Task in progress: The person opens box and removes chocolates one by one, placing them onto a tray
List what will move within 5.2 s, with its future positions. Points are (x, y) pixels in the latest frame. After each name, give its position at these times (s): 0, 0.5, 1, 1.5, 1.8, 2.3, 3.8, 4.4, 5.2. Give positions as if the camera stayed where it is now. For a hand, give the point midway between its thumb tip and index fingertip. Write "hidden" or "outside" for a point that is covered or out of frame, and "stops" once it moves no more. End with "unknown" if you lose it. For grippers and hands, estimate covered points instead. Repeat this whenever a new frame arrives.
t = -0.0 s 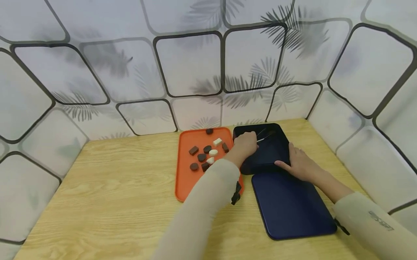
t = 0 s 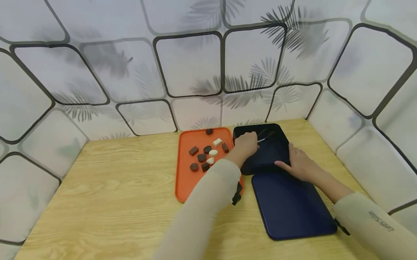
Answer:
metal tongs: (263, 136) (265, 137) (263, 137) (259, 134) (253, 135) (231, 145) (188, 189) (162, 171) (152, 164)
dark oval chocolate: hidden hidden hidden (271, 127) (268, 127) (248, 133) (209, 179) stops
left hand: (256, 144) (257, 142) (256, 143) (248, 143) (243, 145) (221, 156) (175, 198) (156, 187) (146, 178)

